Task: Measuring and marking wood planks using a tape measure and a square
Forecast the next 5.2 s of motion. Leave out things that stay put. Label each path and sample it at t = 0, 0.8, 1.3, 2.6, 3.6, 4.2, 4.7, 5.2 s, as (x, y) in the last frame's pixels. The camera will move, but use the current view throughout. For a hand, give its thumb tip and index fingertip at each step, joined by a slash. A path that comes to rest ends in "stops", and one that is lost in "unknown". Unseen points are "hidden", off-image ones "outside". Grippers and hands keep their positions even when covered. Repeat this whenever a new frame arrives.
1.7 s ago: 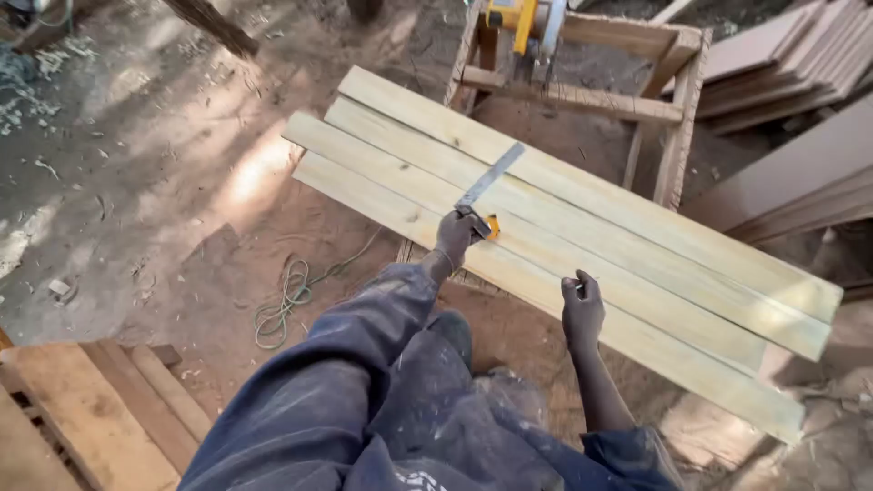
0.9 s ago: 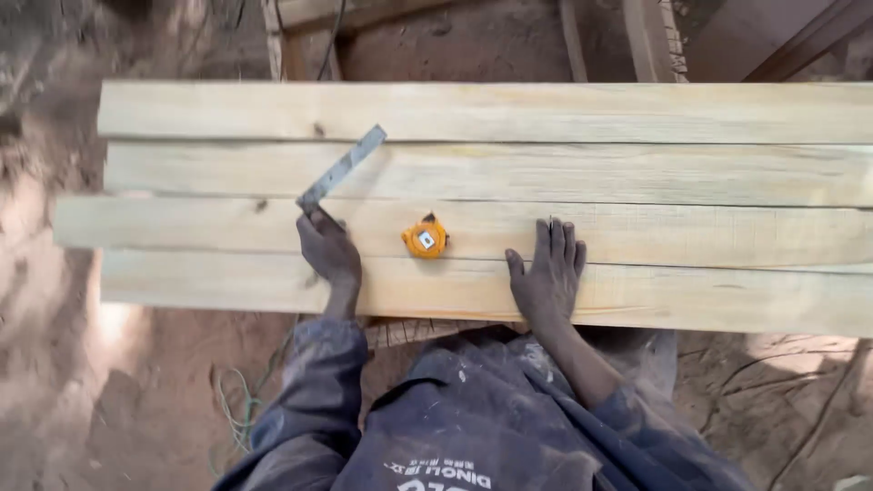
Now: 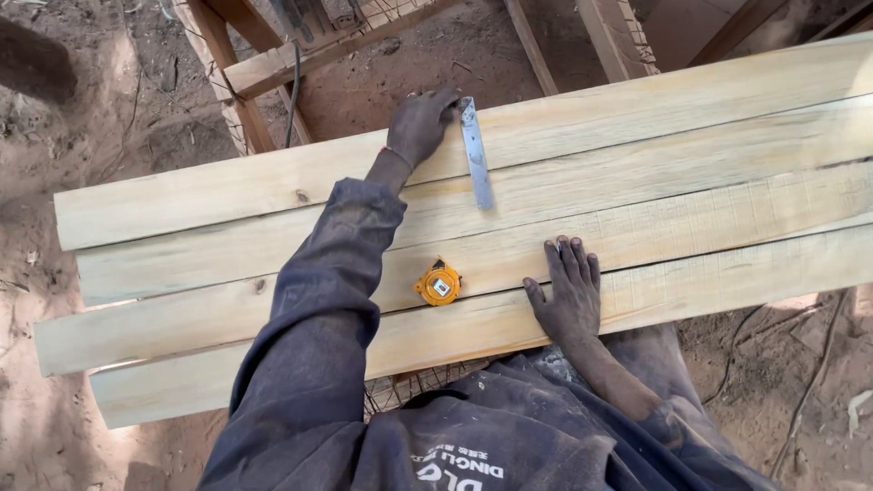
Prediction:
metal try square: (475, 150) (470, 149) (470, 146) (347, 277) (338, 295) (343, 281) stops
pencil: (558, 245) (495, 109) (492, 170) hidden (519, 204) (519, 201) (522, 122) (531, 73)
pale wooden plank: (488, 138) (488, 138) (488, 138) (488, 138) (488, 138) (488, 138) (475, 136) (465, 97)
left hand: (454, 110)/(461, 94) (475, 158)/(463, 99) (474, 159)/(460, 98) (373, 288)/(379, 290) (380, 315)/(383, 310) (382, 304)/(381, 296) stops
right hand: (528, 280)/(549, 242) (500, 116)/(500, 106) (492, 170)/(494, 176) (510, 187)/(499, 181) (522, 226)/(511, 209) (518, 221)/(507, 204) (503, 165)/(514, 122) (495, 115)/(525, 69)

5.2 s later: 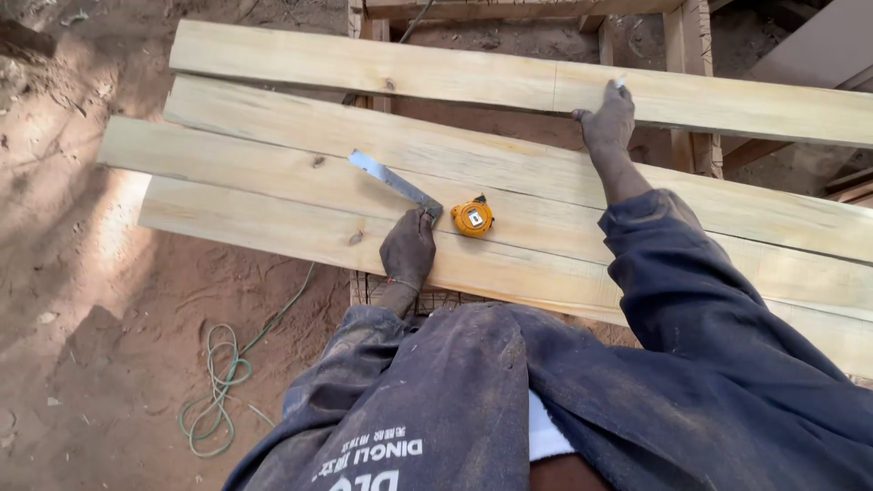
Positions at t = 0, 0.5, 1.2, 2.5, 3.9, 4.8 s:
metal try square: (397, 183) (342, 220) (309, 248) (359, 215) (461, 185) (473, 192)
pencil: (619, 85) (550, 132) hidden (559, 130) (563, 117) (573, 96)
pale wooden plank: (546, 172) (527, 170) (506, 182) (517, 174) (553, 146) (567, 142)
right hand: (575, 109)/(616, 80) (528, 142)/(539, 150) (525, 175)/(508, 182) (526, 161)/(549, 157) (547, 150)/(544, 139) (550, 145)/(553, 116)

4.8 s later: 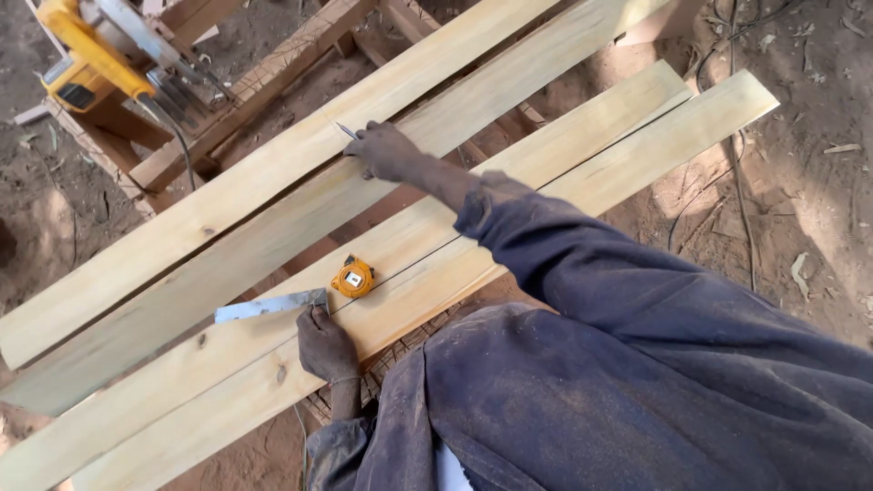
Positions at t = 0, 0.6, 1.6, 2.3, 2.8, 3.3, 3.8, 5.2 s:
metal try square: (276, 304) (270, 309) (318, 355) stops
orange tape measure: (353, 278) (353, 278) (366, 309) (400, 303) (294, 332) (358, 314) (376, 272) (382, 199)
pencil: (346, 131) (358, 207) (382, 248) (423, 249) (464, 213) (502, 180) (536, 150) (538, 148)
left hand: (317, 312)/(313, 308) (313, 310)/(311, 307) (344, 282)/(349, 276) (425, 309)/(404, 290) (315, 329)/(313, 322) (370, 303)/(369, 300) (383, 250)/(386, 254) (385, 175)/(389, 174)
right hand: (365, 177)/(348, 155) (346, 259)/(349, 226) (383, 300)/(369, 283) (423, 297)/(418, 288) (575, 132)/(582, 135) (499, 172)/(500, 172) (509, 164)/(508, 158) (509, 164)/(507, 159)

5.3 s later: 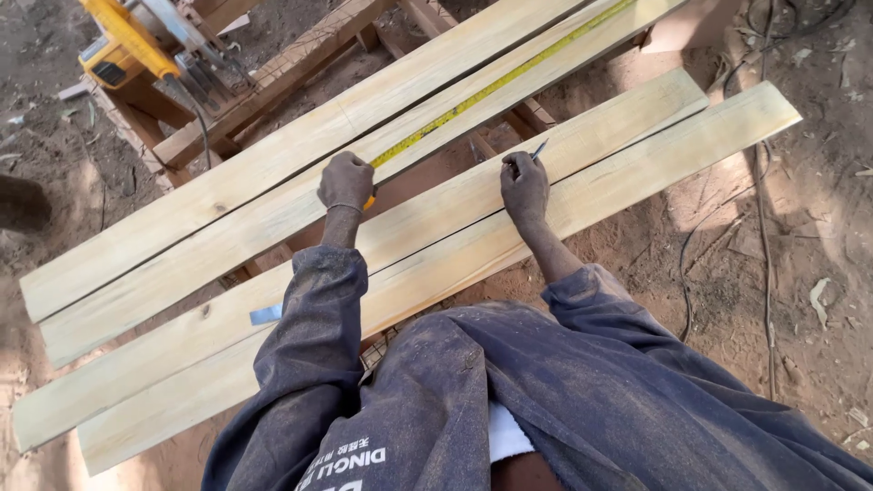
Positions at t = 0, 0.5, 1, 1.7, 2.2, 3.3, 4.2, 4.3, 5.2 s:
orange tape measure: (364, 198) (281, 218) (282, 215) (284, 214) (284, 212) (281, 211) (290, 221) (325, 238) (347, 309)
pencil: (537, 151) (539, 153) (542, 150) (545, 154) hidden (386, 144) (459, 229) (462, 228) (488, 217)
left hand: (366, 171)/(370, 172) (286, 206)/(282, 210) (287, 205)/(282, 208) (289, 204)/(281, 207) (289, 202)/(281, 205) (287, 205)/(281, 206) (298, 210)/(297, 215) (330, 216)/(331, 219) (356, 283)/(356, 281)
right hand: (509, 164)/(507, 159) (509, 167)/(508, 161) (510, 166)/(510, 161) (509, 172)/(513, 152) (444, 148)/(434, 131) (379, 148)/(375, 144) (461, 227)/(450, 226) (474, 233)/(465, 223) (489, 205)/(483, 211)

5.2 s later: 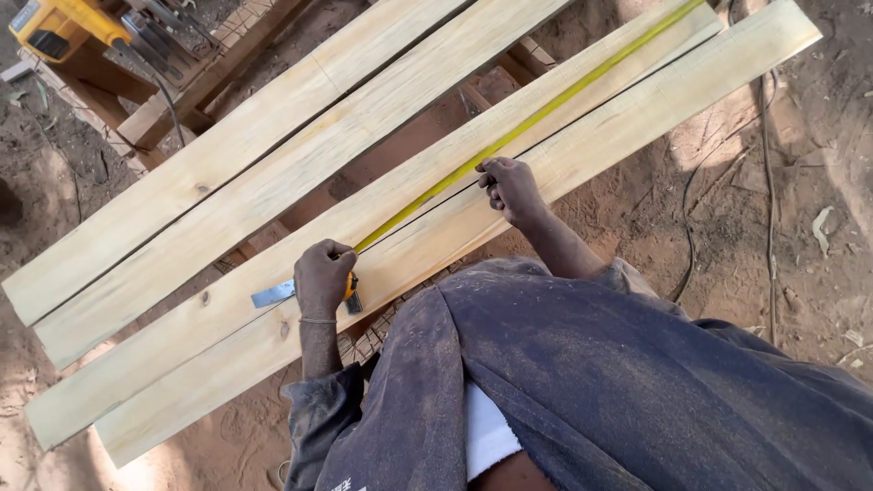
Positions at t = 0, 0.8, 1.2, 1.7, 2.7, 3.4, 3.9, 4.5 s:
metal try square: (276, 293) (276, 293) (276, 293) (276, 293) (276, 293) (276, 293) (241, 343) (247, 306)
orange tape measure: (348, 285) (307, 254) (303, 253) (304, 253) (308, 251) (334, 256) (263, 315) (259, 331)
pencil: (486, 175) (444, 168) (422, 164) (389, 191) (359, 218) (379, 235) hidden hidden
left hand: (354, 257)/(353, 255) (312, 245)/(310, 245) (311, 243)/(312, 243) (312, 245)/(313, 245) (315, 241)/(314, 241) (332, 232)/(334, 228) (244, 298)/(245, 301) (347, 289)/(323, 274)
right hand: (486, 161)/(480, 168) (462, 175)/(459, 186) (420, 146)/(414, 165) (385, 193)/(379, 188) (361, 220)/(350, 217) (358, 225)/(366, 235) (328, 286)/(326, 257) (344, 261)/(351, 264)

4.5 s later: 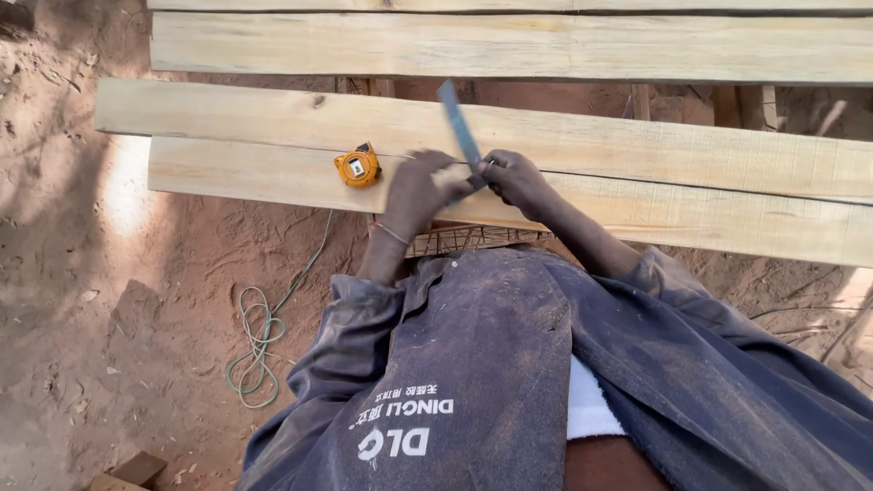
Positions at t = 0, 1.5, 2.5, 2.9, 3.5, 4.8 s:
metal try square: (462, 134) (574, 36) (572, 37) (572, 32) (571, 35) (478, 144)
pencil: hidden hidden (639, 46) (590, 25) (594, 108) (571, 122)
left hand: (465, 190)/(455, 161) (536, 94)/(570, 56) (534, 102)/(570, 60) (532, 100)/(568, 60) (535, 90)/(569, 59) (455, 93)/(470, 94)
right hand: (479, 163)/(479, 171) (569, 78)/(565, 90) (639, 33)/(611, 51) (583, 20)/(583, 10) (590, 106)/(586, 85) (566, 120)/(556, 115)

